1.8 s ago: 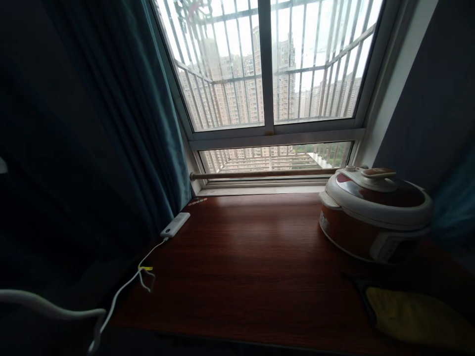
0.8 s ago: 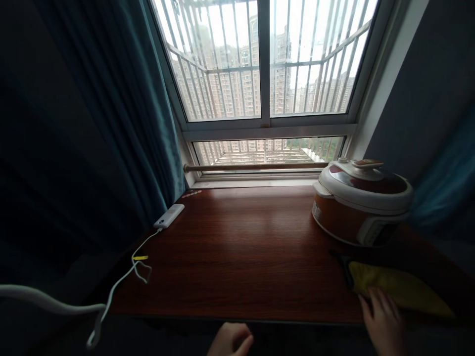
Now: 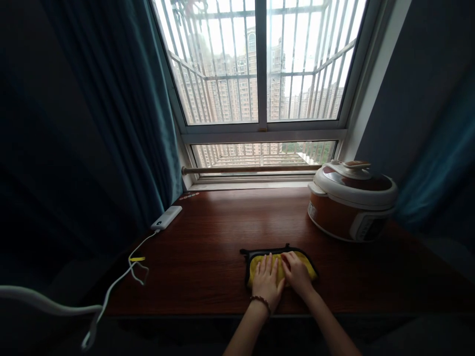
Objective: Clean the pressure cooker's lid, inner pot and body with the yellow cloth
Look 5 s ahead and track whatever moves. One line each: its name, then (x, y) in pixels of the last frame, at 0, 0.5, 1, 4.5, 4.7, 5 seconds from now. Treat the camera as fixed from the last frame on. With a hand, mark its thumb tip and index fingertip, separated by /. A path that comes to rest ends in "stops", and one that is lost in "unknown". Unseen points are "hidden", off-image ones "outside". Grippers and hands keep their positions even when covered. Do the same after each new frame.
yellow cloth with black trim: (281, 268) (217, 271) (201, 273) (190, 265) stops
orange and white pressure cooker body: (349, 213) (349, 213) (349, 213) hidden (204, 210) (204, 210)
left hand: (283, 280)/(278, 258) (214, 279)/(219, 260) (219, 275)/(212, 261) unknown
right hand: (285, 260)/(280, 258) (300, 265)/(294, 261) (299, 266)/(293, 263) (272, 220)/(268, 221) (280, 224)/(274, 226) (283, 223)/(276, 226)

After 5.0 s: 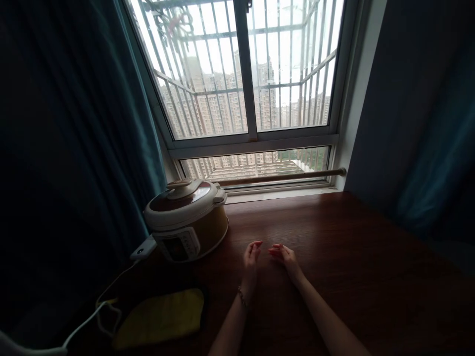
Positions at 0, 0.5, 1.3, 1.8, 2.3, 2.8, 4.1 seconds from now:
left hand: (255, 246)/(259, 244) (274, 251)/(273, 239) stops
right hand: (280, 244)/(272, 247) (275, 250)/(272, 238) stops

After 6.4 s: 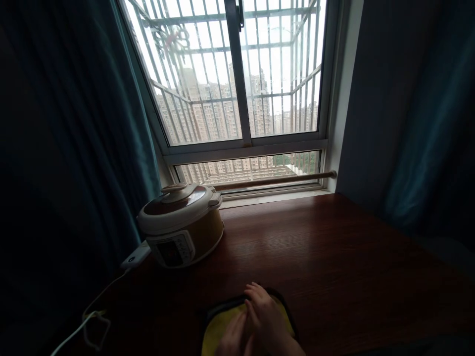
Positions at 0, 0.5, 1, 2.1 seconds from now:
yellow cloth with black trim: (245, 326) (258, 317) (274, 309) (269, 323)
left hand: (250, 334)/(252, 314) (246, 331)/(247, 312) (262, 325)/(263, 308) (259, 328)/(262, 308)
right hand: (250, 300)/(244, 293) (270, 315)/(263, 295) (290, 306)/(283, 293) (215, 191)/(216, 201)

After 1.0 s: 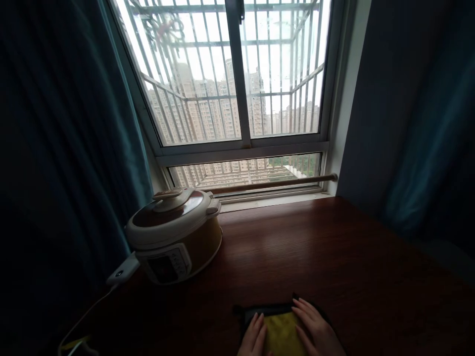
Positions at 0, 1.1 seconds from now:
yellow cloth with black trim: (282, 331) (277, 349)
right hand: (299, 327)/(290, 311) (214, 197)/(215, 208)

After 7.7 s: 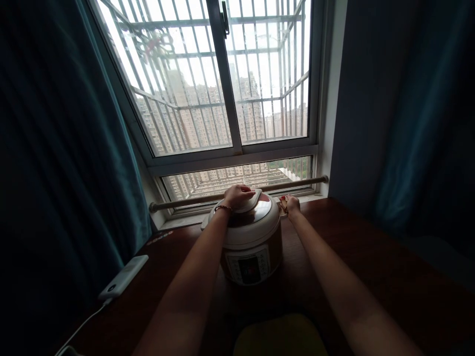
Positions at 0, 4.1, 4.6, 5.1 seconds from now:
yellow cloth with black trim: (280, 336) (280, 336) (280, 336) (296, 344)
orange and white pressure cooker body: (249, 255) (247, 241) stops
white-rimmed pressure cooker lid: (244, 215) (140, 349) (143, 336) (144, 334)
left hand: (255, 192)/(251, 195) outside outside outside
right hand: (285, 191)/(282, 194) (190, 314)/(194, 316) (217, 344)/(218, 325) (281, 331)/(278, 327)

